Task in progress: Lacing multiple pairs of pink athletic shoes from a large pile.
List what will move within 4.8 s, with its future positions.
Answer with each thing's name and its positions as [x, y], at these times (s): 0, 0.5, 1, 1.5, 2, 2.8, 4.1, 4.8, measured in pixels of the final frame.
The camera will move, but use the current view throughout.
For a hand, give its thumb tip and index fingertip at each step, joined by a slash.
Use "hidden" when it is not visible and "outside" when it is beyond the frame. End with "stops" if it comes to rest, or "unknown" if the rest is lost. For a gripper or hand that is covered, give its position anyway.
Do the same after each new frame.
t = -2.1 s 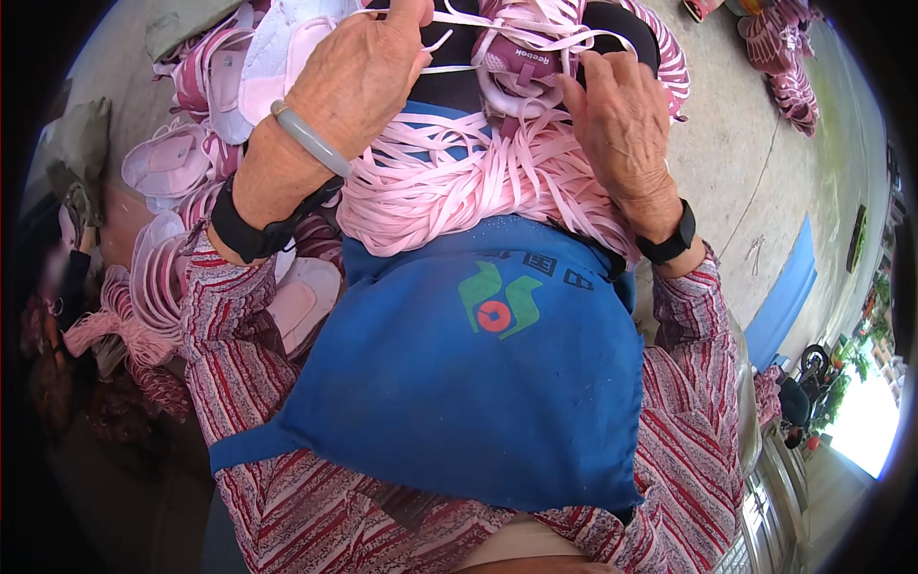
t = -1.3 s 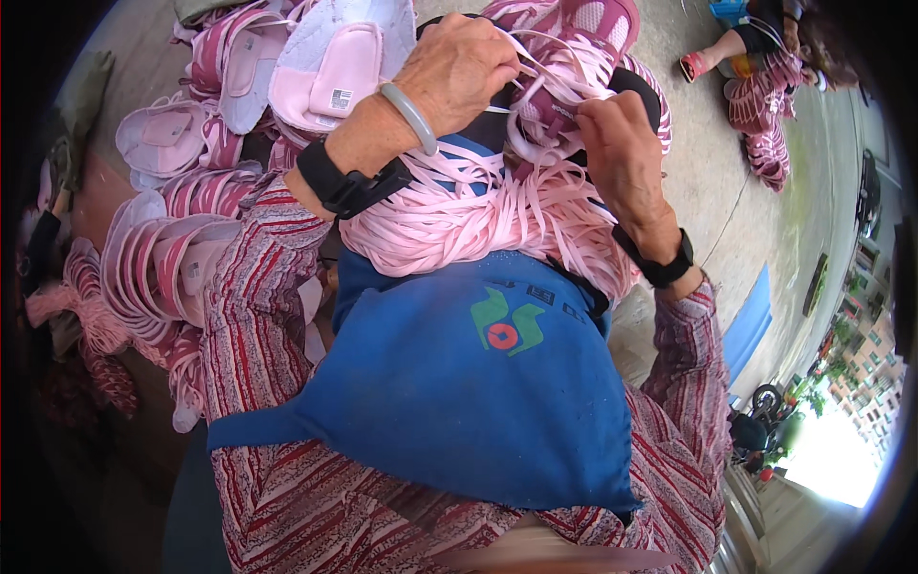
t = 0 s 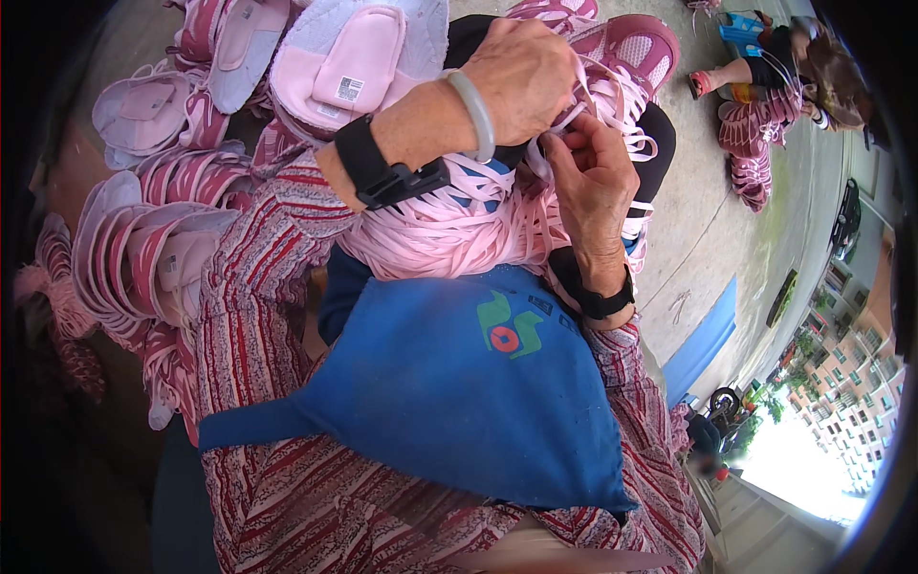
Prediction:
pink athletic shoe upper: [608, 83] [618, 88] [626, 94] [609, 80] [608, 84] [347, 11] stops
pink shoelace: [608, 98] [611, 98] [597, 97] [571, 80] [548, 72] hidden hidden hidden
pink athletic shoe upper: hidden hidden hidden hidden hidden [586, 70] [573, 77] [565, 64]
left hand: [563, 91]/[558, 84] [562, 99]/[565, 90] [568, 157]/[568, 142] [560, 172]/[552, 146] [579, 151]/[550, 151] [221, 24]/[209, 17] [489, 110]/[549, 56] [495, 132]/[533, 52]
right hand: [553, 137]/[571, 123] [567, 126]/[574, 116] [647, 121]/[648, 118] [643, 65]/[648, 53] [657, 67]/[629, 47] [568, 94]/[605, 68] [602, 57]/[617, 42] [585, 22]/[590, 13]

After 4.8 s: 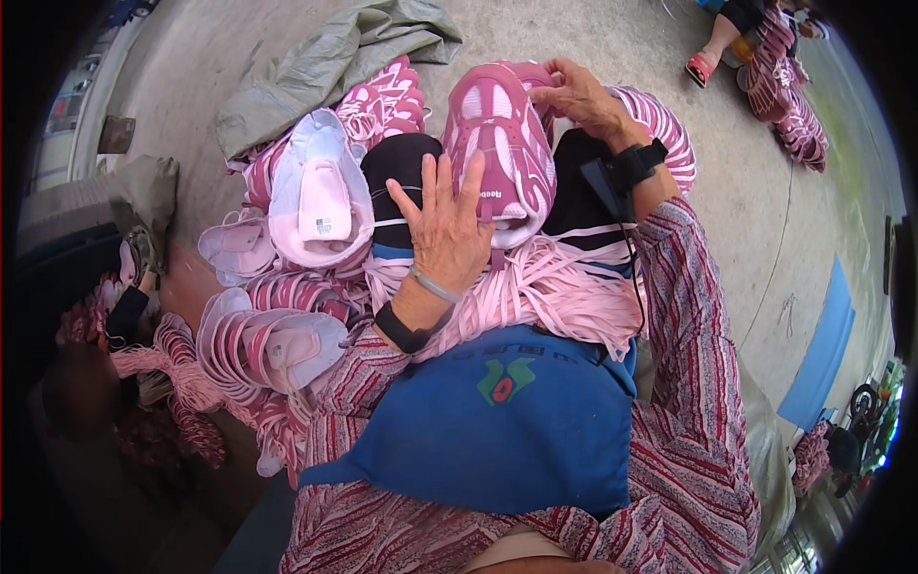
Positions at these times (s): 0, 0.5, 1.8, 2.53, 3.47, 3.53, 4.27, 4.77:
pink shoelace: hidden hidden hidden hidden [558, 232] [559, 232] [696, 95] [478, 172]
left hand: [487, 218]/[472, 152] [493, 211]/[490, 143] [489, 200]/[502, 147] [417, 184]/[419, 150] [522, 236]/[527, 229] [535, 245]/[539, 226] [273, 103]/[293, 134] unknown
right hand: [526, 87]/[535, 71] [516, 55]/[535, 47] [520, 175]/[537, 139] [609, 211]/[602, 200] [592, 248]/[578, 239] [593, 245]/[581, 236] [798, 138]/[791, 125] [512, 207]/[501, 184]

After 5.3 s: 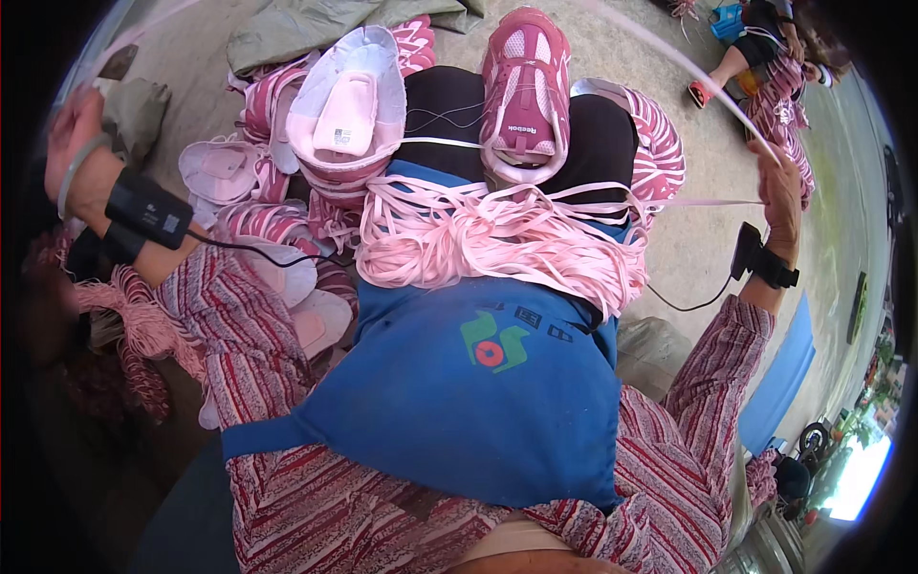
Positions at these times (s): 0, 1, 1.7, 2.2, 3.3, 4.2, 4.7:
pink shoelace: [645, 40] [489, 106] [496, 106] [466, 103] [494, 106] [499, 106] [498, 113]
right hand: [763, 149]/[752, 145] [603, 201]/[602, 194] [591, 122]/[598, 109] [543, 107]/[550, 88] [602, 132]/[595, 123] [549, 109]/[551, 99] [561, 110]/[563, 100]

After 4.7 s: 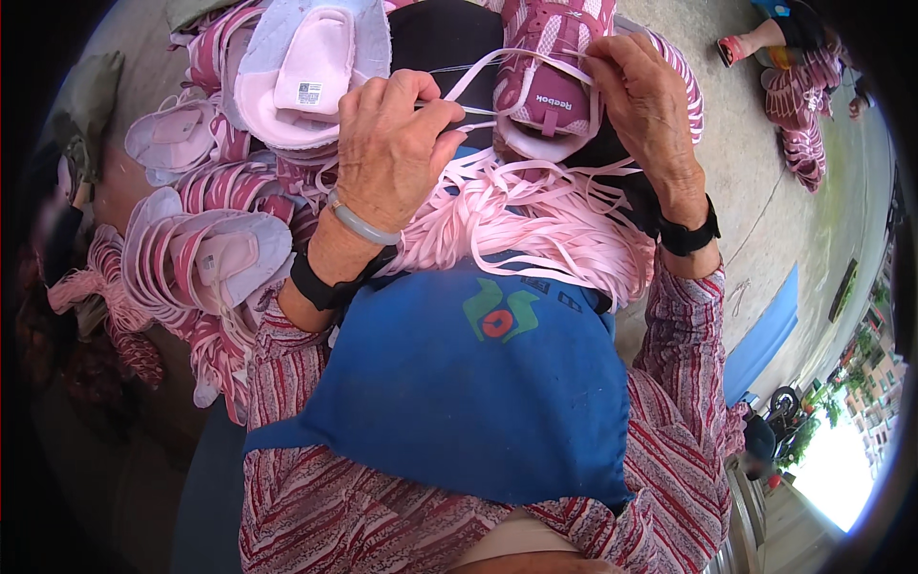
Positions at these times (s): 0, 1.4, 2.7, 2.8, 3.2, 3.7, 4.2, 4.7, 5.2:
pink athletic shoe upper: [552, 69] [562, 45] [566, 53] [565, 52] [567, 53] [563, 59] [562, 64] stops
pink shoelace: [519, 53] [563, 78] stops
left hand: [456, 135]/[453, 119] [555, 28]/[535, 21] [557, 30]/[535, 22] [553, 32]/[530, 23] [554, 33]/[533, 24] [552, 29]/[535, 25] [561, 24]/[539, 16] [563, 31]/[541, 20] [555, 36]/[531, 25]
right hand: [595, 58]/[599, 47] [600, 42]/[607, 45] [601, 43]/[602, 43] [603, 44]/[606, 45] [606, 44]/[607, 49] [592, 37]/[599, 34] [596, 58]/[596, 42] [603, 44]/[605, 50] [594, 39]/[590, 46]

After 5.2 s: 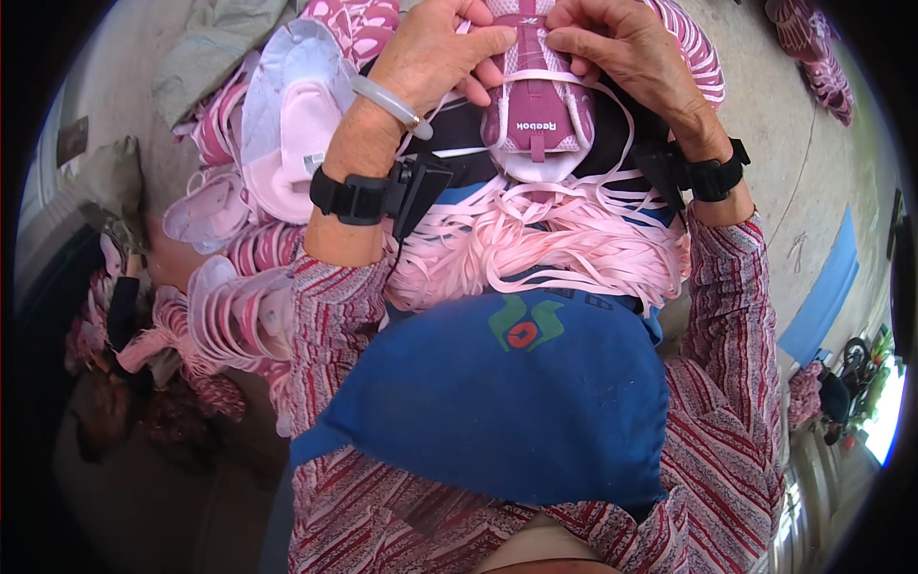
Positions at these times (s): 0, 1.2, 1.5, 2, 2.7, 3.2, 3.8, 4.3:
pink shoelace: [539, 75] [544, 82] [547, 90] [548, 94] [541, 98] [533, 93] [516, 80] [463, 50]
left hand: [518, 39]/[493, 34] [520, 30]/[497, 27] [524, 24]/[487, 9] [537, 34]/[496, 11] [532, 44]/[495, 13] [517, 53]/[498, 13] [498, 31]/[479, 17] [405, 35]/[421, 21]
right hand: [555, 30]/[556, 37] [592, 43]/[596, 45] [580, 45]/[588, 35] [575, 47]/[567, 37] [567, 52]/[557, 41] [550, 42]/[551, 32] [545, 46]/[535, 15] [500, 84]/[474, 61]

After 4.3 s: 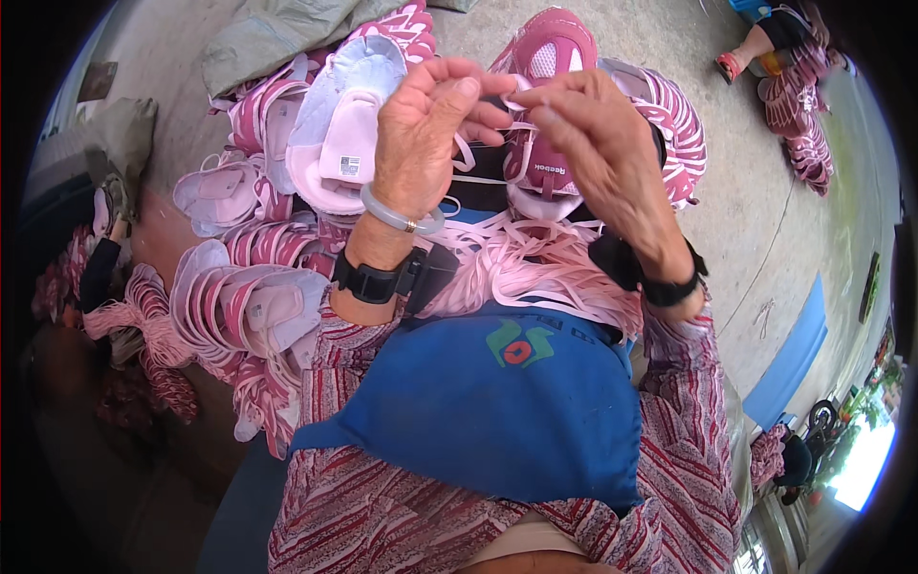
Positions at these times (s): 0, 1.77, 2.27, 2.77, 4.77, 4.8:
pink athletic shoe upper: [549, 109] [587, 113] [572, 138] stops
pink shoelace: [509, 100] [477, 79] [564, 81] [564, 99] [538, 94] [539, 92]
right hand: [534, 130]/[519, 110] [647, 83]/[636, 70] [580, 120]/[589, 76] [885, 205]/[876, 162] [594, 111]/[595, 103] [591, 108]/[594, 101]

